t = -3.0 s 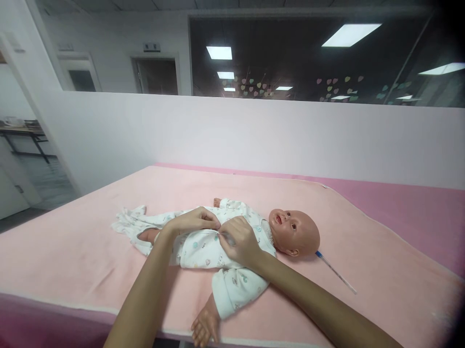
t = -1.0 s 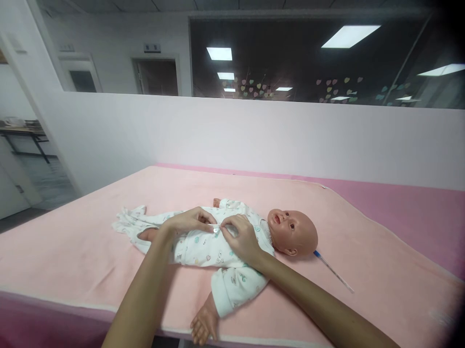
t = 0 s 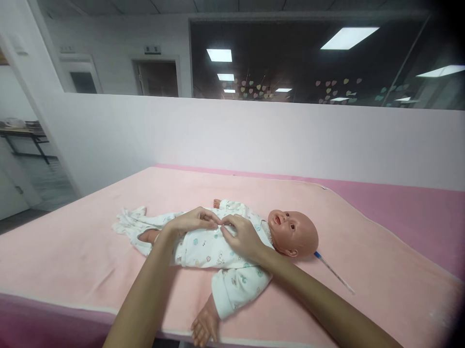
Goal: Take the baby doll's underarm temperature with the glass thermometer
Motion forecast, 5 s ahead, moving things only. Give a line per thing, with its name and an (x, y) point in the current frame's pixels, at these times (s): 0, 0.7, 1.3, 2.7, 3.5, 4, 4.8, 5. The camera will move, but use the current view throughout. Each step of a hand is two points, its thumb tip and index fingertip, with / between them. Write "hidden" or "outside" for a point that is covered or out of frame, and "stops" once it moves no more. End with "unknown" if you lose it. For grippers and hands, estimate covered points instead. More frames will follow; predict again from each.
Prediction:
glass thermometer with blue tip: (334, 273) (334, 273) (334, 273) (370, 227) (258, 192) (269, 191) (271, 193) (271, 194)
white patterned baby onesie: (202, 247) (203, 245) (198, 237) stops
left hand: (218, 226)/(223, 226) (215, 227)/(205, 230) (211, 208)/(202, 216) (233, 217)/(228, 232) (236, 212)/(231, 191) (237, 215)/(236, 195) (233, 214)/(236, 201) (233, 214)/(236, 202)
right hand: (225, 228)/(221, 226) (239, 226)/(231, 223) (270, 207)/(259, 207) (378, 225)/(371, 227) (273, 203)/(271, 200) (276, 206)/(276, 200) stops

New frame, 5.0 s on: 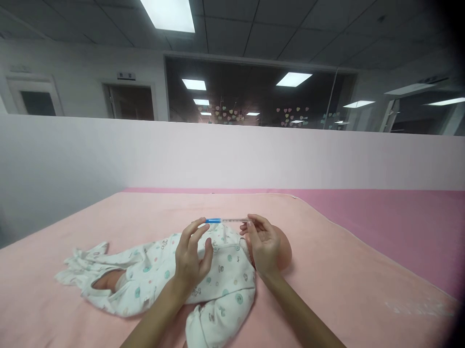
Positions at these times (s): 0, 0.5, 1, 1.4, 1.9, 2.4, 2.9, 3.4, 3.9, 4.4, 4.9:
glass thermometer with blue tip: (227, 220) (232, 232) (340, 180) (266, 192) (246, 196) (254, 198) (262, 201) (269, 204) (310, 292) stops
left hand: (208, 239)/(209, 226) (213, 248)/(220, 244) (223, 254)/(228, 249) (224, 255)/(216, 268) (228, 259)/(219, 272) (227, 259)/(218, 272) (227, 259)/(217, 271) (227, 254)/(229, 254) (238, 259)/(244, 252) (238, 250)/(241, 250) (226, 247)/(232, 248)
right hand: (250, 223)/(249, 217) (246, 218)/(245, 224) (340, 154)/(348, 174) (259, 170)/(248, 201) (251, 175)/(245, 205) (246, 182)/(244, 209) unknown

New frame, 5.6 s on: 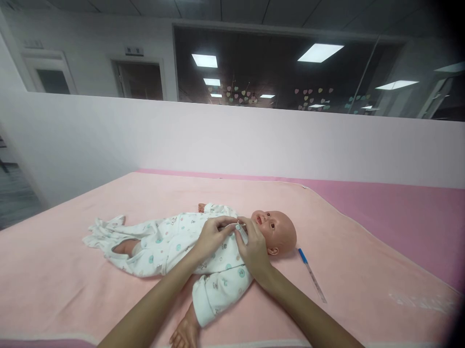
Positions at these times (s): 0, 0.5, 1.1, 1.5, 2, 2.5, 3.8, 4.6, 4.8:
left hand: (236, 225)/(241, 219) (236, 225)/(237, 220) (236, 226)/(236, 219) (236, 225)/(237, 218) (233, 224)/(234, 226) (227, 224)/(230, 223) (215, 226)/(217, 213) (215, 221)/(219, 216) (215, 224)/(220, 218)
right hand: (240, 230)/(236, 221) (241, 230)/(235, 230) (241, 230)/(238, 233) (240, 231)/(234, 229) (239, 231)/(233, 231) (242, 234)/(236, 236) (219, 233)/(218, 234) (222, 236)/(219, 233) (221, 236)/(219, 232)

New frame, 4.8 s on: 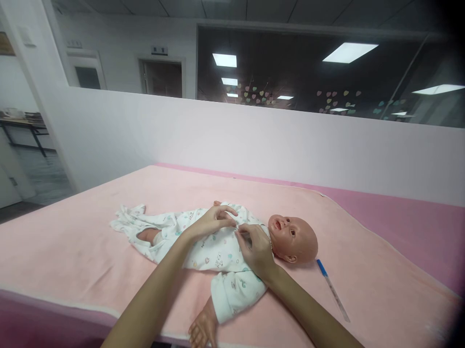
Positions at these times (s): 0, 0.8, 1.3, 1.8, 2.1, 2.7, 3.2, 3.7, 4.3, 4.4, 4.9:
glass thermometer with blue tip: (333, 290) (333, 290) (333, 290) (333, 290) (333, 290) (333, 290) (333, 290) (333, 290) (329, 280) (330, 280) (345, 236)
white patterned baby onesie: (201, 246) (201, 247) (201, 250) (201, 251) (201, 250) (201, 249) (201, 249) (204, 244) (199, 236) (198, 236) (193, 236)
left hand: (235, 221)/(239, 216) (233, 223)/(237, 217) (216, 233)/(223, 225) (216, 229)/(222, 223) (218, 229)/(223, 224) (219, 226)/(222, 225) (220, 227)/(222, 226) (228, 218)/(227, 224) (264, 226)/(260, 223) (260, 227)/(259, 224) (247, 216)/(249, 221)
right hand: (240, 234)/(238, 230) (241, 237)/(236, 233) (219, 235)/(217, 234) (219, 236)/(216, 234) (220, 236)/(217, 238) (220, 233)/(220, 236) (222, 231)/(221, 228) (279, 261)/(275, 247) (341, 295)/(342, 309) (345, 294)/(346, 309) (354, 248)/(351, 255)

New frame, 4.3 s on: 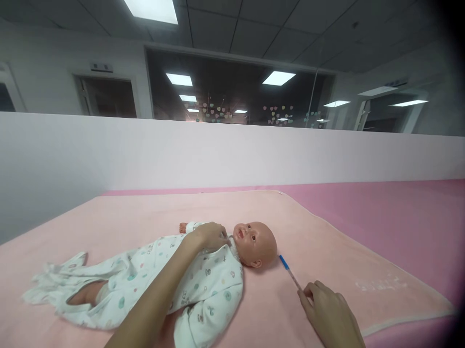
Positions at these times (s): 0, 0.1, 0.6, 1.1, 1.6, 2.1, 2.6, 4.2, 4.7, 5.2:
glass thermometer with blue tip: (293, 276) (293, 277) (291, 234) (225, 226) hidden hidden hidden hidden hidden hidden
left hand: (229, 243)/(227, 240) (226, 244)/(226, 241) (211, 236)/(215, 241) (216, 214)/(211, 224) (215, 221)/(210, 231) (208, 216)/(207, 222) (212, 223)/(208, 229) (213, 224)/(204, 233) unknown
right hand: (303, 287)/(307, 301) (305, 286)/(308, 300) (298, 243)/(298, 249) (235, 221)/(240, 233) (218, 225)/(219, 219) (220, 239)/(218, 244) (229, 256)/(220, 256) (259, 216)/(250, 224) stops

